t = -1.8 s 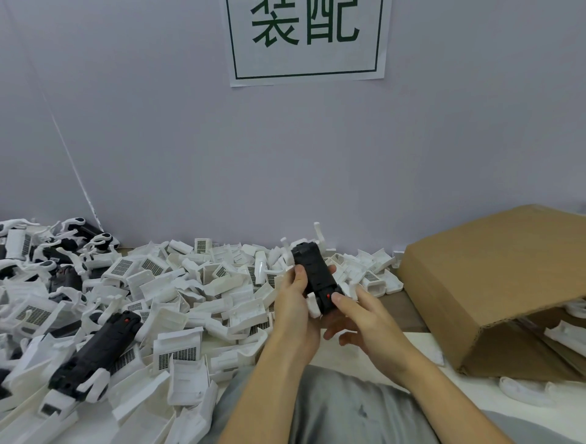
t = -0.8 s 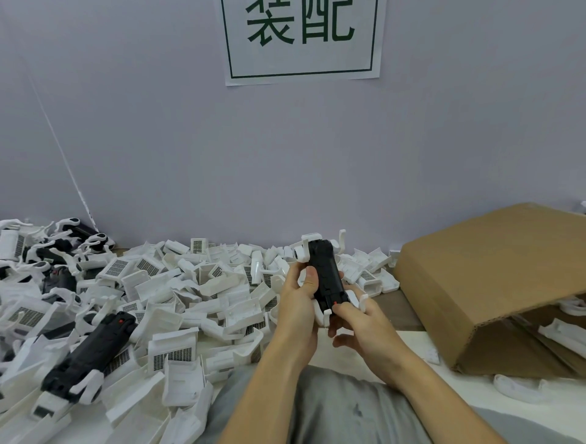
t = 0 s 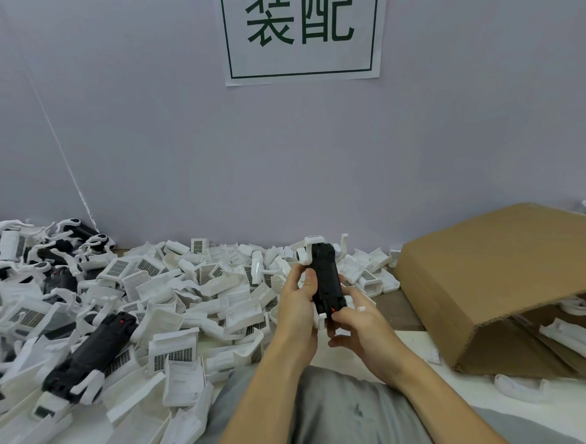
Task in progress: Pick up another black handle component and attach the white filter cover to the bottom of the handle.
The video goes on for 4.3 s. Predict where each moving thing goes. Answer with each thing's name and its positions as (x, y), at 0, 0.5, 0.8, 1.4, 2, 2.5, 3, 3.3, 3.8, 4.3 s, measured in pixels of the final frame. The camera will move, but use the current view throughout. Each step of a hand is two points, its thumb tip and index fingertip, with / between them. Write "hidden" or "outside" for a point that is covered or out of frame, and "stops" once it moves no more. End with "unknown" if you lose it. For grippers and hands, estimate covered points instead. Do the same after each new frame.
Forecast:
black toy body with white legs: (327, 278) (328, 278) (327, 279) (327, 278) (326, 280) (327, 278) (325, 281) (331, 279) (334, 277) (299, 263)
left hand: (312, 268)/(327, 267) (314, 268)/(325, 267) (312, 269)/(325, 267) (314, 268)/(327, 269) (312, 269)/(325, 269) (315, 266)/(321, 264) (320, 265)/(315, 260) (333, 273)/(315, 265) (331, 264)/(348, 277) (297, 256)/(307, 254)
right hand: (330, 317)/(317, 291) (327, 303)/(320, 292) (325, 310)/(319, 289) (324, 301)/(318, 291) (331, 320)/(317, 297) (323, 305)/(316, 287) (337, 280)/(333, 274) (336, 281)/(337, 273) (350, 278)/(335, 278) (338, 343)/(351, 313)

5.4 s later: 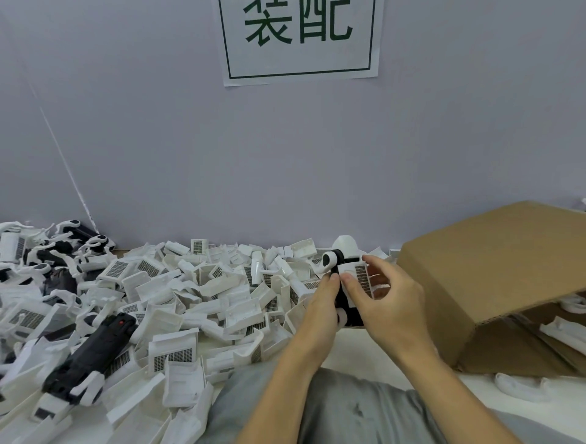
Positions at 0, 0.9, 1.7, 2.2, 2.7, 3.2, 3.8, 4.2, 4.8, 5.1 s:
black toy body with white legs: (345, 286) (330, 281) (350, 293) (347, 296) (344, 291) (352, 285) (336, 270) (363, 278) (362, 278) (328, 290)
white filter cover with grille: (356, 279) (336, 282) (351, 296) (348, 298) (344, 287) (352, 282) (336, 264) (364, 268) (369, 265) hidden
left hand: (333, 277)/(357, 279) (334, 266)/(346, 266) (343, 276)/(357, 282) (337, 272)/(354, 288) (341, 281)/(351, 282) (353, 289)/(355, 274) (317, 255)/(345, 261) (298, 253)/(318, 263) (331, 256)/(336, 246) (299, 253)/(307, 255)
right hand: (345, 271)/(360, 253) (330, 291)/(336, 252) (357, 269)/(340, 275) (350, 274)/(337, 283) (350, 276)/(333, 284) (361, 273)/(341, 276) (327, 292)/(345, 265) (382, 274)/(375, 267) (384, 273)/(359, 272) (348, 286)/(343, 299)

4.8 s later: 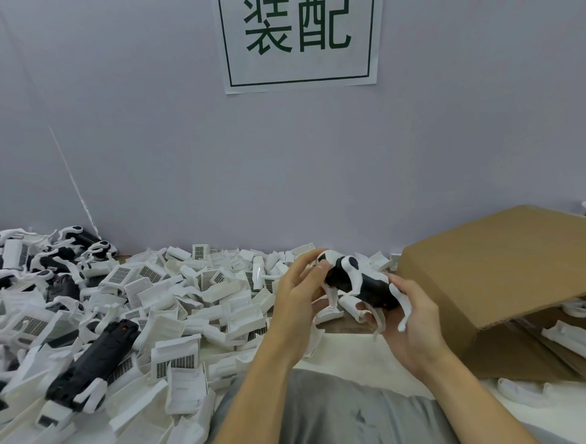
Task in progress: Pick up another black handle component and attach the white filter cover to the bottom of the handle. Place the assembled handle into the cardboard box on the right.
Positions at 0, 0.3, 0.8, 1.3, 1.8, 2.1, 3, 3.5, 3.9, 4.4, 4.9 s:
black toy body with white legs: (363, 284) (329, 295) (363, 276) (580, 180) hidden hidden hidden hidden hidden hidden hidden
black toy body with white legs: (93, 365) (93, 365) (93, 365) (93, 365) (93, 365) (93, 365) (36, 425) (129, 284) (344, 262) (356, 296) (303, 276)
left hand: (332, 261)/(336, 252) (301, 259)/(308, 261) (307, 267)/(324, 271) (332, 294)/(350, 293) (311, 276)/(330, 273) (260, 270)/(265, 271) (76, 343)/(91, 341) (138, 240)/(156, 223) (323, 262)/(337, 236) (354, 280)/(345, 288) (307, 269)/(309, 274)
right hand: (385, 278)/(360, 277) (349, 291)/(344, 304) (372, 297)/(364, 286) (563, 179)/(546, 169) (366, 301)/(351, 291) (369, 312)/(354, 305) (360, 317)/(344, 314) (358, 316)/(343, 313) (363, 283)/(335, 304) (364, 282)/(349, 272) (342, 286)/(335, 274)

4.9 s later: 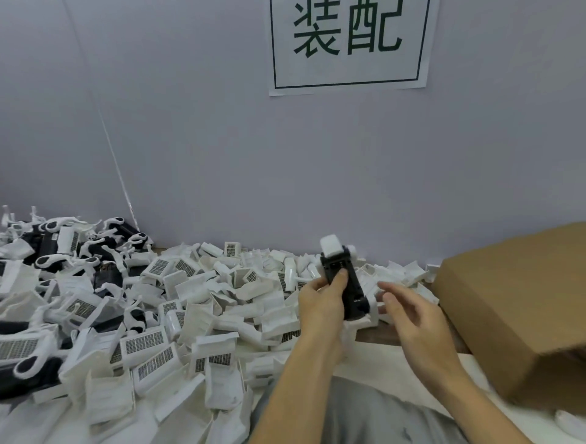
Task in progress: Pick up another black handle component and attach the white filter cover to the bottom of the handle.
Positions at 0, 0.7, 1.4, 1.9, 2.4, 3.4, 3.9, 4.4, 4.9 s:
black toy body with white legs: (344, 282) (366, 282) (374, 285) (396, 304) (397, 306) (344, 285) (364, 288) stops
left hand: (345, 274)/(346, 280) (365, 281)/(371, 280) (379, 290)/(380, 275) (371, 317)/(390, 315) (373, 321)/(393, 311) (341, 263)/(353, 270) (346, 276)/(358, 269) (345, 276)/(356, 269) (348, 275)/(363, 270)
right hand: (382, 294)/(375, 282) (353, 314)/(369, 290) (355, 317)/(365, 292) (386, 296)/(401, 272) (387, 291)/(397, 282) (394, 301)/(379, 296) (366, 309)/(359, 306) (367, 317)/(360, 315) (368, 320)/(361, 304)

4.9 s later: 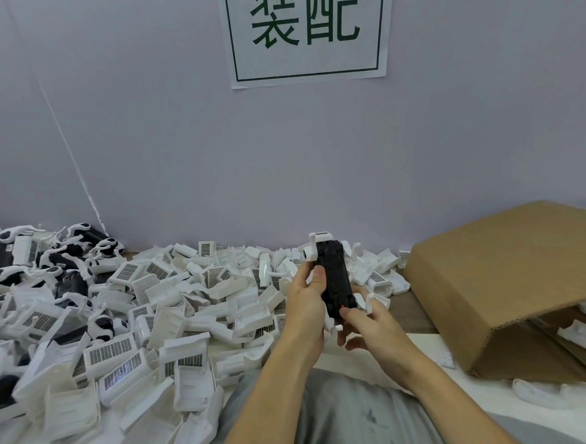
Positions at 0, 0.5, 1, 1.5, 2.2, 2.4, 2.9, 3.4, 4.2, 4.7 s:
black toy body with white legs: (335, 278) (333, 280) (333, 281) (335, 281) (334, 282) (334, 282) (338, 280) (340, 284) (293, 277) (312, 284)
white filter cover with grille: hidden hidden hidden hidden hidden hidden hidden hidden (366, 301) (378, 285)
left hand: (317, 267)/(332, 261) (315, 268)/(333, 260) (317, 268)/(332, 261) (321, 268)/(336, 262) (318, 268)/(331, 261) (318, 268)/(331, 261) (326, 264)/(340, 256) (328, 271)/(341, 265) (290, 256)/(300, 256) (320, 262)/(327, 264)
right hand: (339, 309)/(331, 294) (335, 304)/(328, 300) (334, 315)/(329, 306) (336, 310)/(328, 297) (337, 315)/(329, 303) (337, 315)/(328, 304) (337, 309)/(330, 297) (343, 314)/(331, 307) (378, 305)/(373, 289) (377, 288)/(375, 295)

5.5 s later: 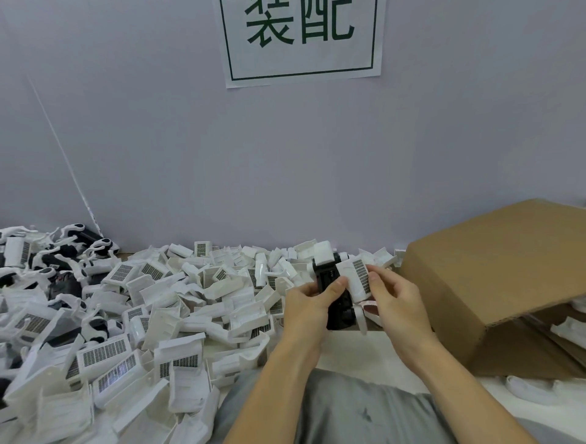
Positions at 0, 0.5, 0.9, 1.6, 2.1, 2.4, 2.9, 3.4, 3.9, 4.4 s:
black toy body with white legs: (332, 288) (339, 281) (343, 279) (329, 278) (347, 287) (349, 288) stops
white filter cover with grille: (355, 278) (364, 272) (353, 280) (334, 284) (349, 296) (350, 290) (350, 292) (351, 293) (355, 290) (352, 287)
left hand: (345, 279)/(342, 284) (336, 274)/(350, 270) (343, 274)/(357, 271) (330, 267)/(341, 269) (346, 279)/(354, 271) (344, 271)/(357, 273) (342, 267)/(358, 277) (341, 269)/(357, 287) (351, 271)/(364, 285) (346, 277)/(358, 284)
right hand: (372, 274)/(358, 266) (357, 276)/(353, 276) (346, 284)/(350, 296) (326, 294)/(330, 291) (356, 276)/(339, 274) (356, 270)/(343, 273) (355, 271)/(338, 271) (356, 272)/(341, 278) (362, 267)/(345, 278) (356, 274)/(342, 275)

